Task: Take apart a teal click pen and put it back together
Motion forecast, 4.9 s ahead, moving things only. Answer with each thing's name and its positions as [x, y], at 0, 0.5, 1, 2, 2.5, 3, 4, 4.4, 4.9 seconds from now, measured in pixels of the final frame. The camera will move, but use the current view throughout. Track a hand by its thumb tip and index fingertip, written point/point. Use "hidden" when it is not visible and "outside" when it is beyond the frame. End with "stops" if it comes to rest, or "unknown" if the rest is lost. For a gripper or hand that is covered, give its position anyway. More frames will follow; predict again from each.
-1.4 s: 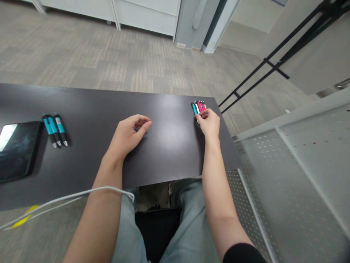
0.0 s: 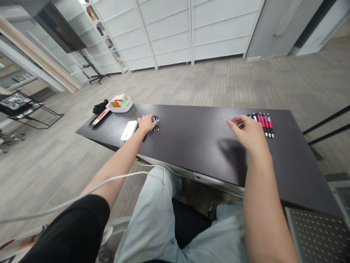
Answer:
teal click pen: [155, 123] [155, 123] [155, 123] [177, 112] [221, 118] [203, 125] [206, 127] [210, 130] [211, 134]
black pen grip section: hidden hidden hidden [182, 115] [228, 112] [202, 122] [204, 126] [208, 126] [207, 130]
left hand: [159, 120]/[156, 118] [161, 121]/[157, 117] [160, 120]/[156, 119] [176, 107]/[166, 105] [213, 119]/[208, 119] [201, 111]/[207, 114] [202, 117]/[202, 122] [199, 115]/[200, 118] [190, 132]/[190, 131]
right hand: [228, 123]/[231, 126] [225, 124]/[227, 126] [221, 127]/[222, 128] [212, 130]/[215, 134] [217, 112]/[216, 121] [201, 116]/[203, 132] [204, 128]/[204, 130] [207, 132]/[211, 131] [206, 134]/[211, 135]

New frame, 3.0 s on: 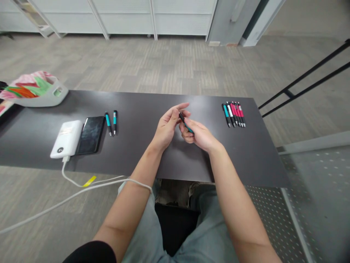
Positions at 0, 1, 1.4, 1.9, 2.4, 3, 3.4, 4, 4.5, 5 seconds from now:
teal click pen: [188, 126] [188, 125] [194, 129] [193, 132] [190, 131] [196, 122] [194, 123] [193, 124] [193, 125] [200, 129]
small silver pen tip: hidden hidden [172, 124] hidden hidden [163, 127] stops
black pen grip section: [182, 118] [183, 121] [187, 121] [186, 125] [187, 122] [190, 114] [187, 114] [186, 115] [186, 116] [168, 110]
left hand: [180, 104]/[186, 106] [180, 111]/[180, 116] [177, 108]/[176, 111] [165, 127]/[165, 126] [189, 122]/[188, 116] [199, 114]/[194, 115] [199, 111]/[191, 117] [198, 112]/[188, 118] [197, 111]/[186, 118] [175, 102]/[165, 104]
right hand: [181, 112]/[183, 130] [183, 125]/[183, 126] [188, 129]/[191, 127] [186, 130]/[190, 130] [187, 126]/[187, 132] [192, 121]/[189, 126] [192, 122]/[189, 126] [189, 122]/[189, 127] [187, 124]/[188, 123] [190, 124]/[190, 126]

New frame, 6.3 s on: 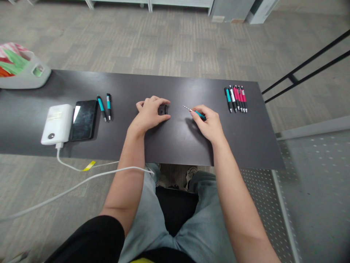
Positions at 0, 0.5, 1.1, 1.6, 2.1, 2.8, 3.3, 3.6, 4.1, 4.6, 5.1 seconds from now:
teal click pen: [200, 114] [197, 115] [200, 114] [200, 114] [199, 115] [201, 112] [201, 111] [203, 110] [201, 107] [194, 114] [192, 109]
small pen spring: [186, 107] [179, 107] [173, 111] hidden hidden [171, 112] stops
white pen ink refill: [189, 109] [186, 111] [187, 108] [186, 108] [186, 109] [174, 93] [191, 115] [192, 114] [183, 112] [176, 113] [176, 111]
left hand: [167, 117]/[170, 106] [179, 107]/[178, 109] [173, 111]/[172, 111] [174, 113]/[174, 110] [176, 112]/[171, 106] [170, 91]/[167, 93] [183, 112]/[188, 108] [190, 122]/[199, 113] [183, 119]/[187, 114] [177, 116]/[179, 111] [170, 108]/[172, 104]
right hand: [189, 112]/[190, 114] [186, 113]/[187, 115] [190, 111]/[190, 114] [189, 112]/[189, 115] [188, 111]/[189, 115] [191, 109]/[194, 106] [190, 108]/[195, 107] [196, 105]/[198, 105] [195, 104]/[192, 102] [189, 116]/[191, 114] [189, 112]/[187, 102]

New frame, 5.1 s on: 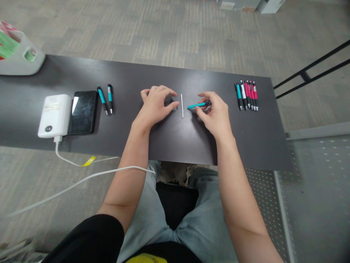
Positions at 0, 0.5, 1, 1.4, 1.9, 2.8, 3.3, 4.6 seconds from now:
teal click pen: [199, 105] [198, 104] [194, 108] [193, 110] [193, 109] [208, 97] [201, 103] [196, 103]
white pen ink refill: [182, 106] [182, 106] [182, 106] [182, 106] [182, 103] [185, 93] [183, 99] [182, 101]
left hand: [175, 103]/[177, 99] [174, 101]/[177, 96] [174, 100]/[176, 96] [159, 87]/[164, 90] [188, 107]/[181, 108] [174, 100]/[177, 100] [171, 100]/[174, 101] [184, 104]/[180, 98]
right hand: [195, 108]/[195, 97] [196, 107]/[195, 106] [188, 112]/[187, 111] [201, 104]/[200, 100] [187, 110]/[197, 111] [205, 101]/[209, 98] [198, 105]/[196, 103] [193, 104]/[190, 103]

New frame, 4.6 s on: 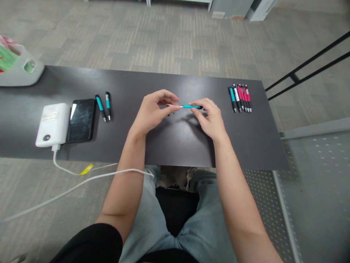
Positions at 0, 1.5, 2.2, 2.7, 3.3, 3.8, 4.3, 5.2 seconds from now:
black pen grip section: [167, 111] [167, 111] [167, 111] [168, 109] [168, 107] [161, 91] [167, 92] [169, 94]
small pen spring: [174, 113] [174, 94] [173, 93] [177, 99] [177, 95] [174, 99] stops
white pen ink refill: [178, 106] [184, 94] [179, 99] [179, 102] [180, 98] [178, 102] stops
left hand: [180, 108]/[176, 103] [178, 96]/[171, 93] [178, 90]/[168, 92] [178, 102]/[176, 94] [168, 113]/[168, 106] [165, 82]/[157, 83] [170, 83]/[160, 86] [171, 86]/[161, 89]
right hand: [189, 108]/[187, 107] [188, 109]/[189, 106] [186, 113]/[185, 110] stops

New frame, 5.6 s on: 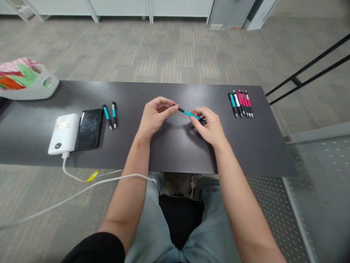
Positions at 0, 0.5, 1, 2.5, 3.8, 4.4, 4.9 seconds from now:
left hand: [184, 108]/[173, 105] [187, 113]/[172, 109] [187, 115]/[173, 109] [187, 110]/[180, 112] [196, 111]/[185, 109] [197, 110]/[186, 109] [169, 120]/[167, 117]

